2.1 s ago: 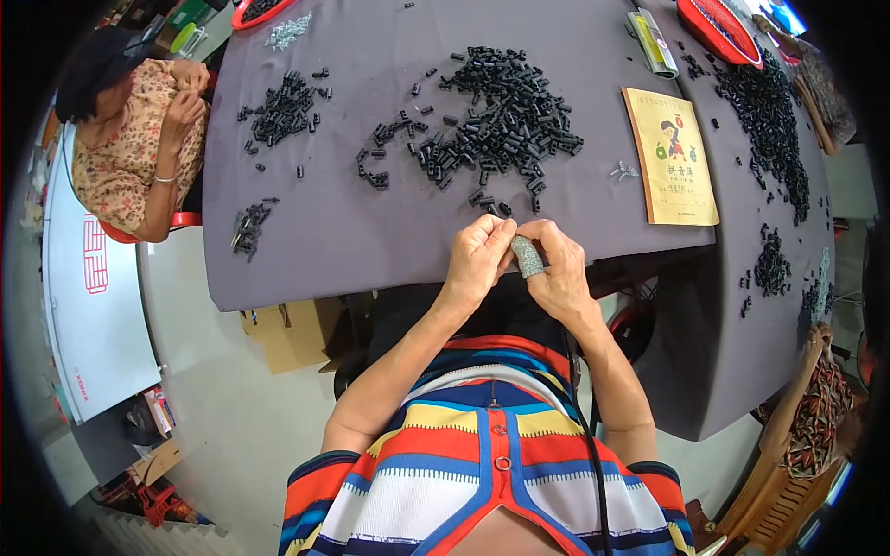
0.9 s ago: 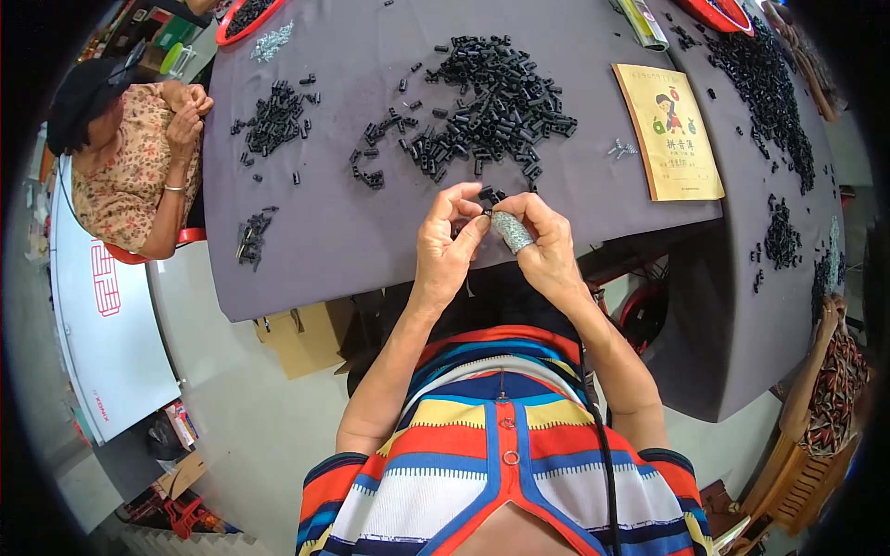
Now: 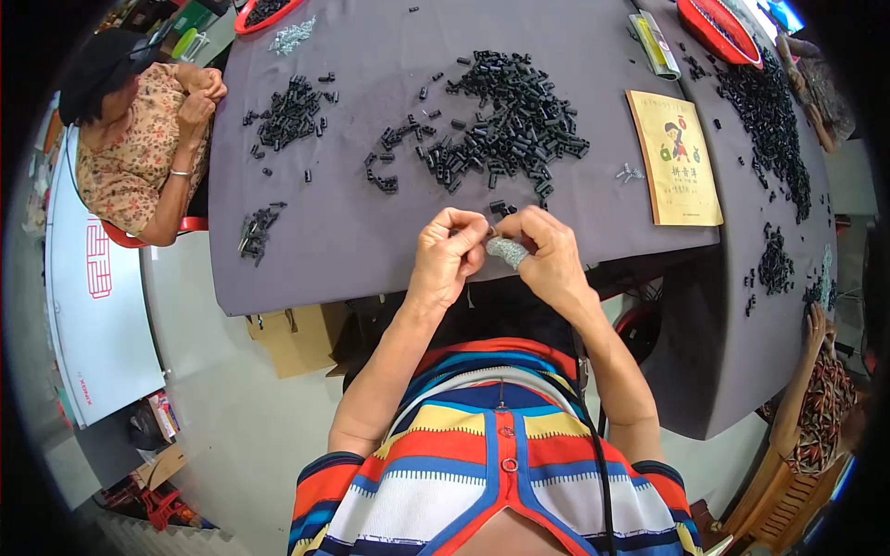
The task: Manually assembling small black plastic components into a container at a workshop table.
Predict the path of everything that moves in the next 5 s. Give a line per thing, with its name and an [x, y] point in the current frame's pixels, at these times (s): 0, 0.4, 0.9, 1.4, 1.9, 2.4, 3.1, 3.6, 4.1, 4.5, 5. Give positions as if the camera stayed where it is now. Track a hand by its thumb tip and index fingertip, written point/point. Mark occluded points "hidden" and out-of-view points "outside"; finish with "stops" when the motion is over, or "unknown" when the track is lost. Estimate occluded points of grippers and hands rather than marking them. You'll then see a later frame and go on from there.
small black plastic sleeve: [489, 232] [470, 220] [469, 218] [469, 218] [469, 217] [468, 216] [470, 220] [470, 218] [468, 224] [469, 223] [482, 245]
left hand: [479, 220]/[476, 221] [459, 212]/[458, 214] [460, 212]/[458, 213] [460, 211]/[460, 213] [460, 209]/[458, 210] [457, 210]/[461, 204] [458, 211]/[461, 207] [459, 218]/[462, 207] [462, 221]/[463, 213] [464, 218]/[464, 209] [476, 231]/[473, 214]
right hand: [512, 244]/[506, 233] [511, 182]/[499, 168] [518, 194]/[505, 179] [477, 187]/[478, 182] [476, 198]/[478, 182] [502, 206]/[488, 185] [485, 236]/[484, 222] [490, 236]/[482, 224] [499, 244]/[481, 230] [489, 243]/[488, 226] [477, 262]/[476, 228]

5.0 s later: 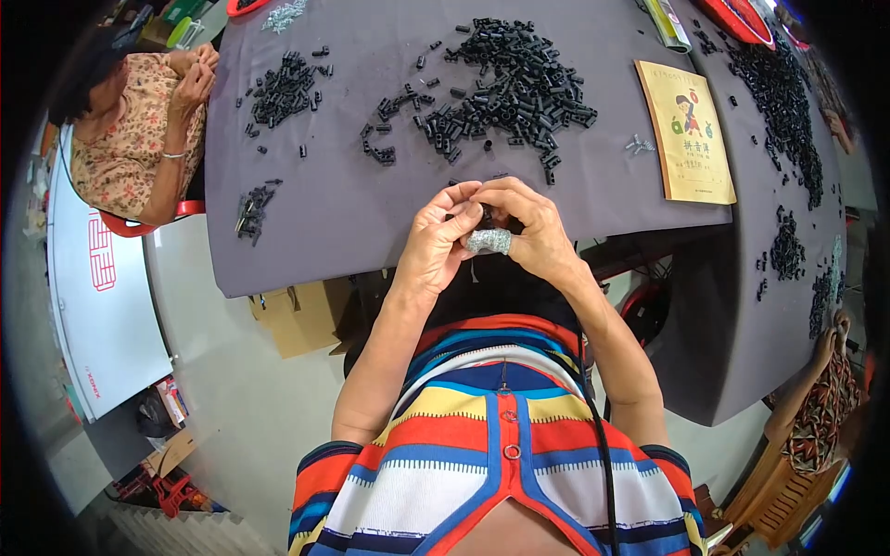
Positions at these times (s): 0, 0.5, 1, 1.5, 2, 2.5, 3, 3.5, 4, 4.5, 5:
small black plastic sleeve: [484, 217] [490, 215] [493, 214] [343, 291] hidden hidden hidden hidden hidden hidden hidden
small black plastic sleeve: hidden hidden hidden hidden hidden [487, 146] [487, 146] [487, 146] [485, 146] [484, 159] [469, 172]
left hand: [477, 203]/[474, 185] [482, 205]/[478, 188] [485, 208]/[479, 189] [345, 271]/[356, 268] [324, 293]/[324, 285] [411, 293]/[415, 291] [470, 199]/[470, 197] [476, 203]/[474, 202] [497, 159]/[485, 143] [489, 167]/[489, 157] [469, 177]/[473, 156]
right hand: [478, 235]/[477, 200] [482, 229]/[484, 203] [481, 228]/[486, 206] [487, 219]/[486, 191] [499, 213]/[490, 196] [571, 209]/[568, 195] [649, 170]/[636, 147] [651, 172]/[643, 151] [613, 175]/[608, 154] [609, 178]/[605, 157] [608, 181]/[600, 160]

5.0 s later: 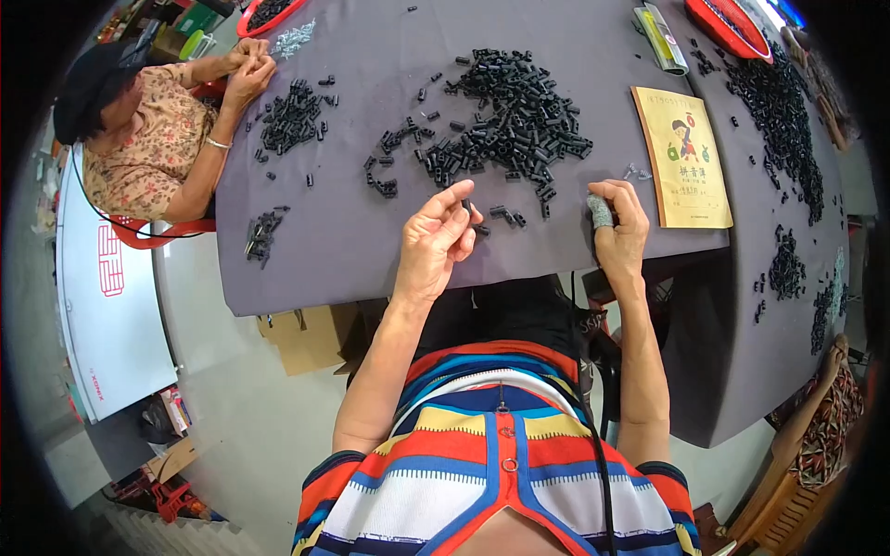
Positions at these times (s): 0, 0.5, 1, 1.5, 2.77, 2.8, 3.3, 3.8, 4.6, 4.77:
small black plastic sleeve: [466, 206] [480, 234] [479, 248] [446, 218] [449, 214] [449, 214] [446, 217] [460, 219] stops
left hand: [466, 210]/[470, 189] [484, 241]/[482, 229] [483, 255]/[482, 242] [452, 225]/[448, 217] [453, 224]/[449, 212] [453, 224]/[449, 212] [448, 224]/[451, 211] [459, 225]/[466, 213] [455, 225]/[457, 210] [454, 225]/[458, 211]
right hand: [603, 210]/[595, 190] [512, 241]/[500, 221] [516, 259]/[495, 241] [471, 209]/[450, 175] [479, 183]/[464, 172] [476, 181]/[464, 172] [501, 230]/[476, 206] [492, 226]/[477, 211] [484, 227]/[479, 219] [483, 229]/[479, 223]

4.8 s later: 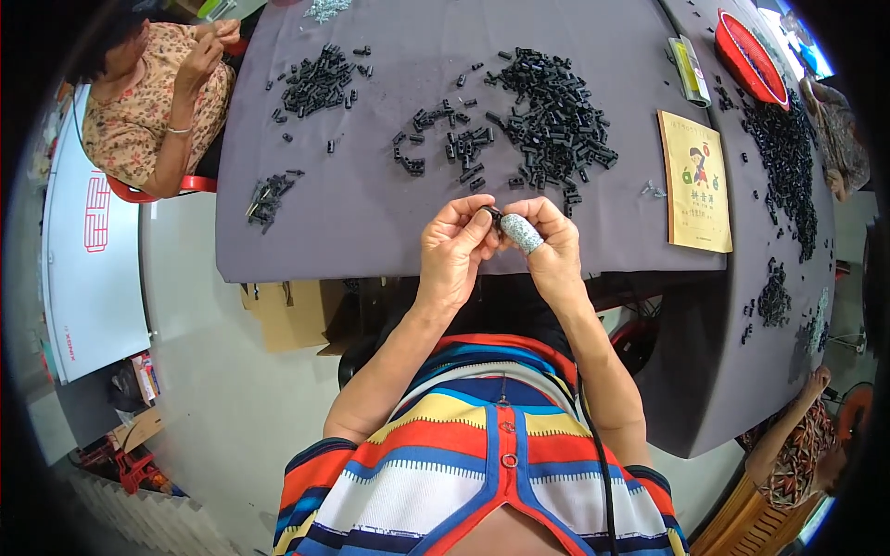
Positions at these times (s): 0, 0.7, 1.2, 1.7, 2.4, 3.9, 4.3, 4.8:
small black plastic sleeve: [491, 213] [496, 210] [502, 230] [505, 236] [519, 237] [522, 242] [477, 228] [471, 236]
left hand: [483, 213]/[488, 200] [490, 208]/[494, 197] [492, 217]/[488, 196] [493, 231]/[495, 205] [503, 233]/[496, 202] [503, 241]/[514, 216] [476, 210]/[489, 199] [470, 218]/[483, 210]
right hand: [508, 221]/[506, 214] [508, 224]/[512, 213] [488, 248]/[498, 206] [491, 255]/[498, 224] [509, 250]/[503, 226] [502, 254]/[509, 235] [617, 231]/[619, 213] [652, 200]/[645, 188]

